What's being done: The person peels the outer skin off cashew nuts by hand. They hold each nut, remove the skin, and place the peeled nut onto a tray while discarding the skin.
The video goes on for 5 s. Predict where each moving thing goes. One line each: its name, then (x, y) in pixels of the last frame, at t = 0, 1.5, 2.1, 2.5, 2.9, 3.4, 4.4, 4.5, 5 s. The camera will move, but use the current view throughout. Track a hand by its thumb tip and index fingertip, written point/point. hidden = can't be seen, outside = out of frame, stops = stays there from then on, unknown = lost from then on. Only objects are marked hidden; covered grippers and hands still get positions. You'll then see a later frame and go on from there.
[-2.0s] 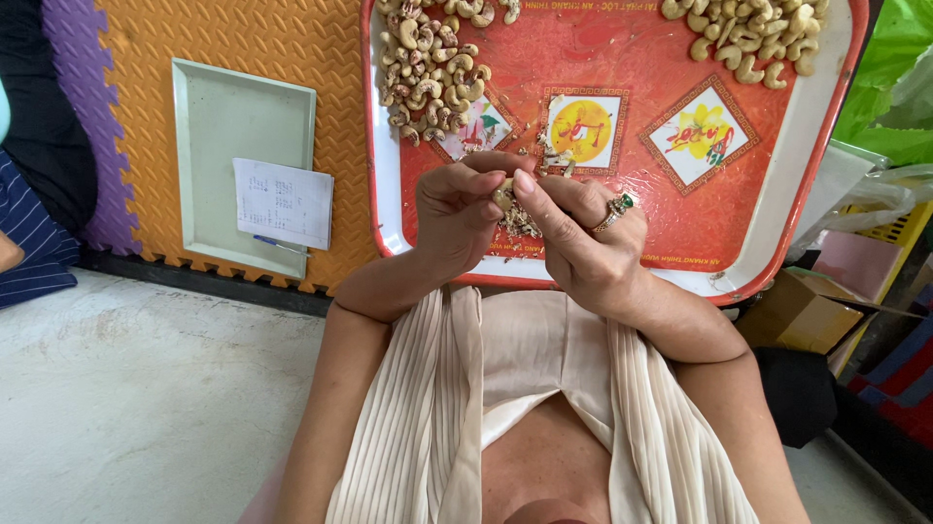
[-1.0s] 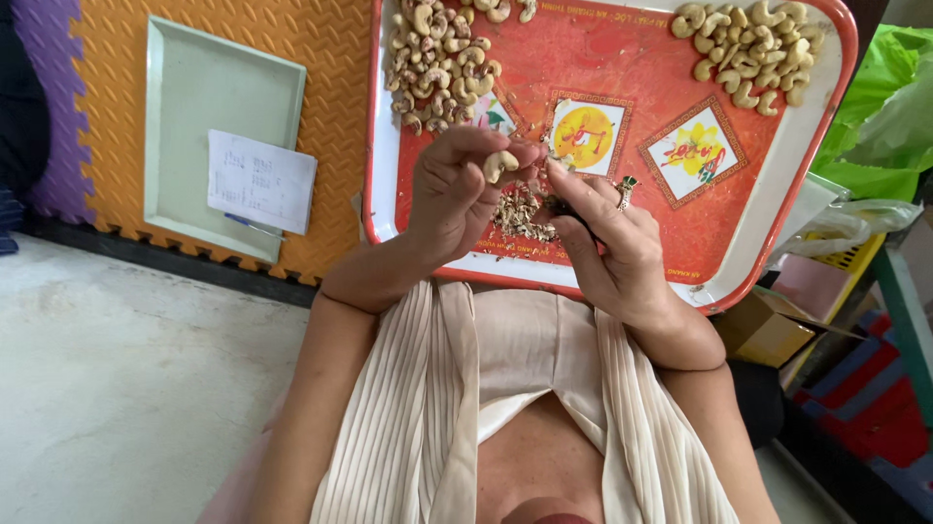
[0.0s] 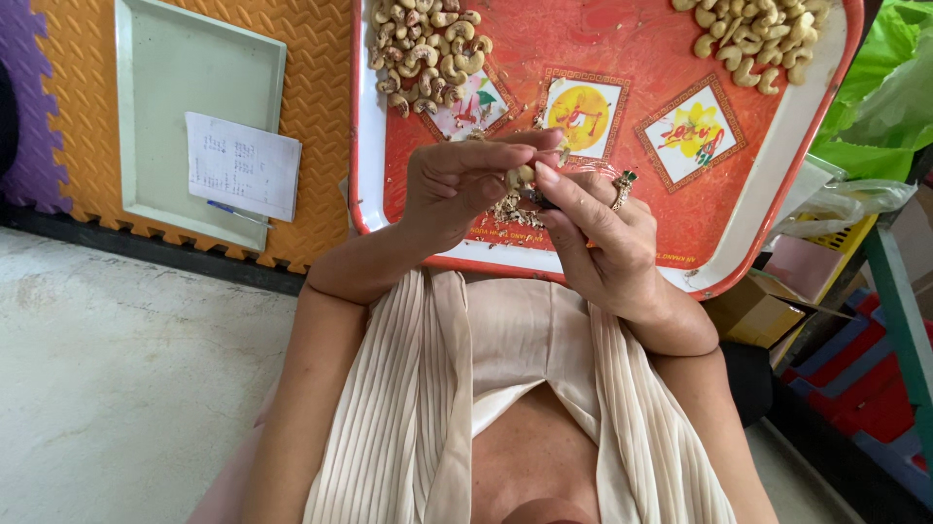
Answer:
small dark-handled peeling knife: (541, 199) (545, 185) (546, 183) (553, 190) (547, 195) (544, 192) hidden hidden (572, 196)
left hand: (506, 184)/(530, 153) (524, 188)/(530, 138) (522, 188)/(524, 144) (521, 190)/(529, 144) (524, 204)/(516, 164) (527, 207)/(511, 177) (525, 198)/(507, 180) (525, 199)/(508, 181) (511, 208)/(514, 161)
right hand: (548, 211)/(535, 171) (555, 200)/(544, 151) (554, 188)/(542, 140) (555, 199)/(544, 152) (553, 199)/(536, 163) (558, 199)/(543, 161) (561, 189)/(544, 163) (560, 189)/(541, 164) (574, 206)/(568, 166)

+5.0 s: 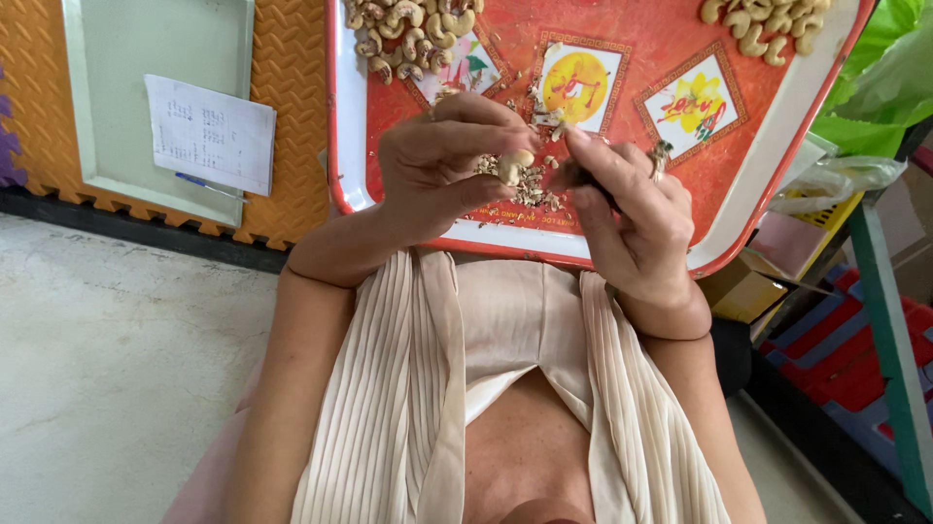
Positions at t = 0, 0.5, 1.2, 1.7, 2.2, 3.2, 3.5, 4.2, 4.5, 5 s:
pale cashew nut: (513, 164) (521, 170) (526, 169) (528, 160) (534, 150) stops
small dark-handled peeling knife: (574, 175) (541, 187) (543, 185) (547, 177) (547, 165) (542, 167) (549, 161) (557, 169) stops
left hand: (508, 187)/(513, 135) (506, 182)/(521, 148) (520, 185)/(520, 144) (524, 176)/(523, 133) (524, 168)/(530, 126) (523, 163)/(522, 128) (522, 167)/(529, 121) stops
right hand: (576, 186)/(571, 141) (555, 198)/(553, 160) (561, 193)/(550, 160) (562, 183)/(552, 147) (561, 170)/(544, 137) (563, 176)/(549, 143) (575, 170)/(555, 140) (567, 183)/(554, 136) (565, 184)/(549, 142) (568, 182)/(546, 148)

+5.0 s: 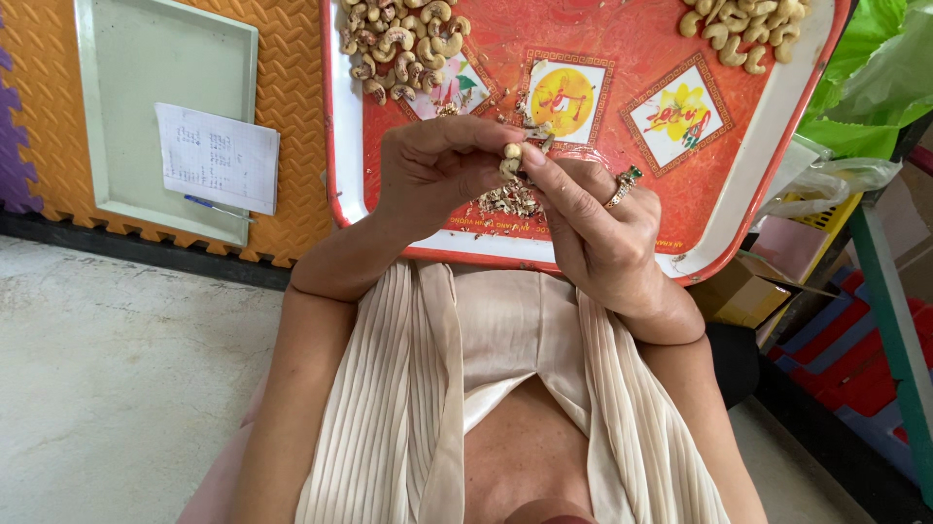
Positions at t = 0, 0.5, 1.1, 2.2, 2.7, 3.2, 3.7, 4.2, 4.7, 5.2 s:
small dark-handled peeling knife: (528, 178) (531, 172) (535, 165) (527, 166) (529, 161) (534, 170) (533, 170) (532, 170) (541, 163) (531, 163)
right hand: (544, 187)/(521, 157) (547, 181)/(523, 153) (548, 176)/(531, 138) (541, 178)/(524, 142) (548, 170)/(526, 135) (541, 179)/(528, 137) (555, 167)/(518, 140) (543, 182)/(524, 138) (544, 175)/(543, 128) (541, 170)/(523, 135)

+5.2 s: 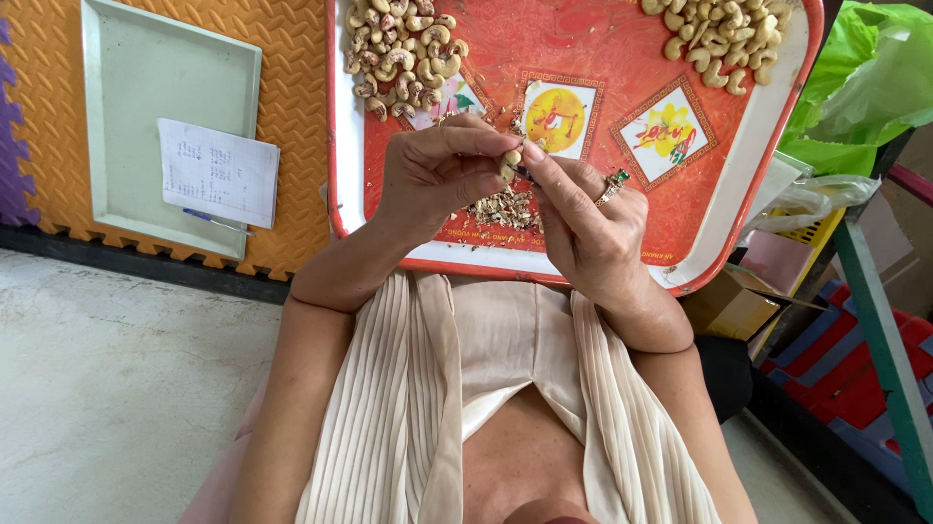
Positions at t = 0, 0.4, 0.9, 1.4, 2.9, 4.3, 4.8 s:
pale cashew nut: (509, 163) (510, 164) (502, 158) (564, 178) hidden hidden hidden
small dark-handled peeling knife: (529, 176) (541, 180) (555, 184) (615, 215) (788, 78) (541, 193) (541, 200)
cashew nut with skin patches: hidden hidden hidden hidden outside (525, 175) (517, 178)
left hand: (503, 182)/(508, 140) (503, 180)/(507, 143) (503, 181)/(502, 139) (552, 188)/(557, 173) outside (512, 184)/(513, 164) (522, 204)/(517, 153)
right hand: (538, 182)/(522, 149) (551, 181)/(518, 154) (558, 195)/(544, 155) (556, 199)/(566, 169) (759, 60)/(758, 50) (550, 199)/(538, 151) (545, 209)/(542, 159)

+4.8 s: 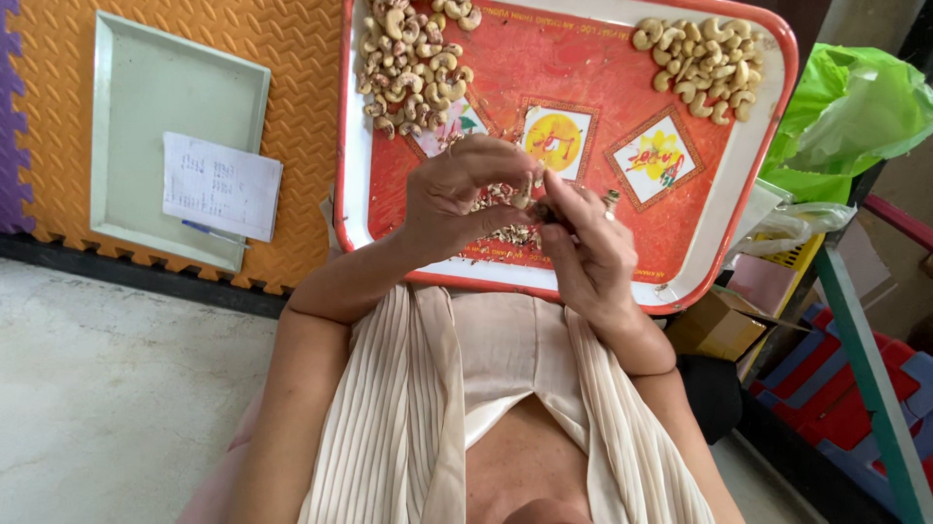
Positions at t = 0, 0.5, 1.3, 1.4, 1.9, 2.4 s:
left hand: (527, 216)/(524, 169) (530, 223)/(533, 186) (531, 225)/(531, 190) (531, 226)/(532, 184) (534, 231)/(529, 165) (532, 229)/(525, 163)
right hand: (549, 222)/(548, 175) (568, 233)/(548, 206) (572, 227)/(546, 202) (569, 228)/(548, 200) stops

